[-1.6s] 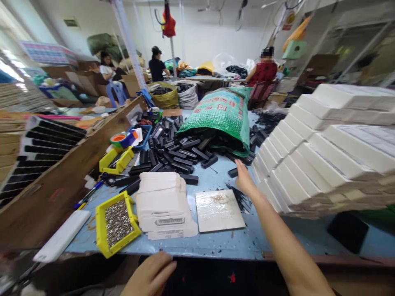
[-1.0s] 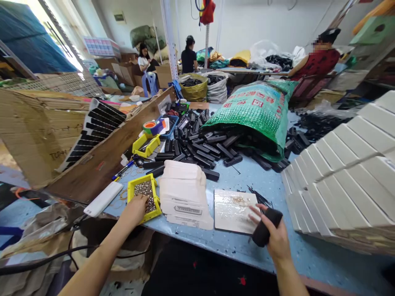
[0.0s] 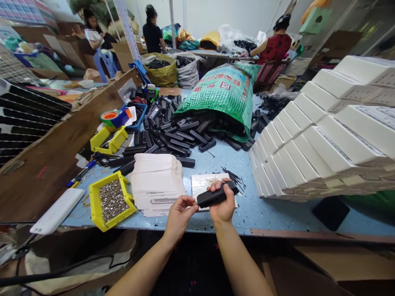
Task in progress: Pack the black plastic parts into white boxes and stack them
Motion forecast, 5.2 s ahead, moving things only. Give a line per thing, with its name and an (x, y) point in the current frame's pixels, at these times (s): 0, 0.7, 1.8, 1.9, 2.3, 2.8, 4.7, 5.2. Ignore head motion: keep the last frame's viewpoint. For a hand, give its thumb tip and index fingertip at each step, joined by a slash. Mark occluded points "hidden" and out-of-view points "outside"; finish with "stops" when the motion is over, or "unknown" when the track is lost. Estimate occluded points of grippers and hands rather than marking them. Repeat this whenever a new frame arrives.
black plastic part: (216, 195) (221, 187) (216, 191) (216, 191) (217, 190) (209, 195) hidden hidden
white cardboard box: (165, 201) (163, 203) (178, 231) (175, 234) (174, 229) (185, 200) (364, 196) outside
left hand: (199, 205)/(193, 202) (163, 211)/(167, 200) (194, 232)/(187, 194) (194, 226)/(181, 188) (176, 207)/(171, 188) (180, 205)/(177, 197) (191, 205)/(184, 190) (156, 202)/(150, 191)
right hand: (226, 185)/(225, 183) (214, 180)/(218, 178) (193, 214)/(184, 203) (190, 217)/(181, 208) (212, 200)/(202, 193) (194, 207)/(206, 189) (352, 218)/outside outside

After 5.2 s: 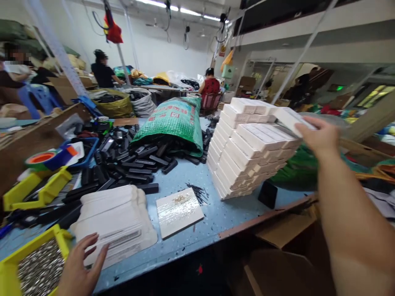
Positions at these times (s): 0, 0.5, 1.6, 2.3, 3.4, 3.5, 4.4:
black plastic part: (147, 188) (147, 188) (164, 215) (177, 214) (166, 208) (166, 208) (174, 212)
white cardboard box: (294, 122) (273, 122) hidden hidden hidden hidden hidden
white cardboard box: hidden hidden (113, 241) (113, 241) (138, 253) (146, 247) (120, 250)
left hand: (110, 245)/(102, 236) (37, 280)/(47, 272) (150, 235)/(146, 229) (140, 246)/(135, 233) (143, 273)/(138, 234) (145, 268)/(149, 239) (108, 245)/(113, 234)

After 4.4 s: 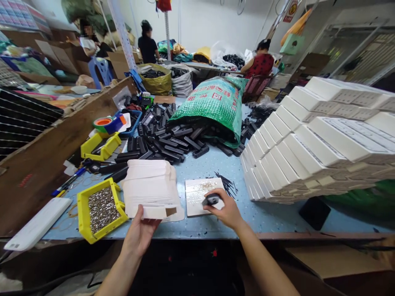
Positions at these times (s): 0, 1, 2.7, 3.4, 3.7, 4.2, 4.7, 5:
black plastic part: (212, 200) (185, 214) hidden hidden hidden hidden hidden hidden
black plastic part: hidden hidden hidden (183, 165) (189, 191) (196, 197) (208, 195) (208, 195)
white cardboard box: (154, 212) (183, 217) (394, 129) hidden hidden hidden hidden hidden
white cardboard box: hidden hidden (155, 207) (155, 207) (155, 207) (155, 207) (156, 204) (167, 220)
left hand: (147, 206)/(151, 198) (186, 222)/(182, 201) (105, 205)/(106, 202) (137, 208)/(137, 205) (174, 202)/(171, 198) (180, 211)/(175, 206) (160, 214)/(163, 212) (175, 233)/(176, 209)
right hand: (206, 206)/(206, 195) (237, 185)/(236, 184) (388, 118)/outside (189, 163)/(187, 159) (198, 180)/(199, 179) (206, 186)/(207, 186) (206, 186)/(210, 178) (171, 222)/(171, 217)

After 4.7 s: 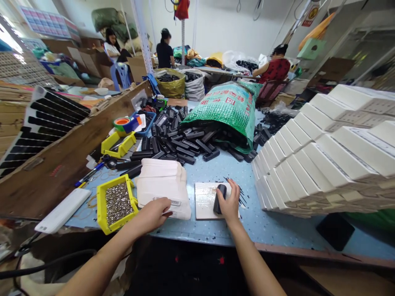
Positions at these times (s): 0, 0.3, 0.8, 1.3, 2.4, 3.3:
black plastic part: (220, 199) (221, 199) (221, 199) (221, 199) (199, 216) hidden
white cardboard box: (168, 203) (179, 219) (183, 228) (180, 229) (195, 225) (200, 223)
left hand: (171, 213)/(174, 212) (186, 233)/(187, 210) (195, 234)/(189, 199) (179, 207)/(176, 193) (201, 228)/(199, 208) (205, 226)/(202, 206)
right hand: (218, 190)/(222, 183) (183, 222)/(184, 217) (195, 219)/(186, 205) (219, 210)/(209, 202) (224, 208)/(224, 193) (222, 178)/(218, 175)

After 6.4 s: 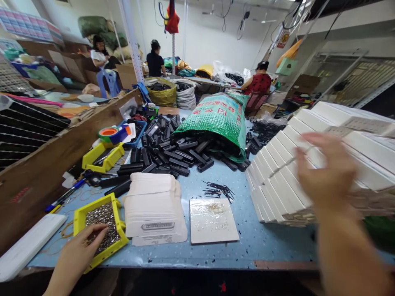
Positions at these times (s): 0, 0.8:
left hand: (107, 229)/(107, 228) (185, 229)/(184, 226)
right hand: (291, 148)/(294, 135) (208, 203)/(207, 201)

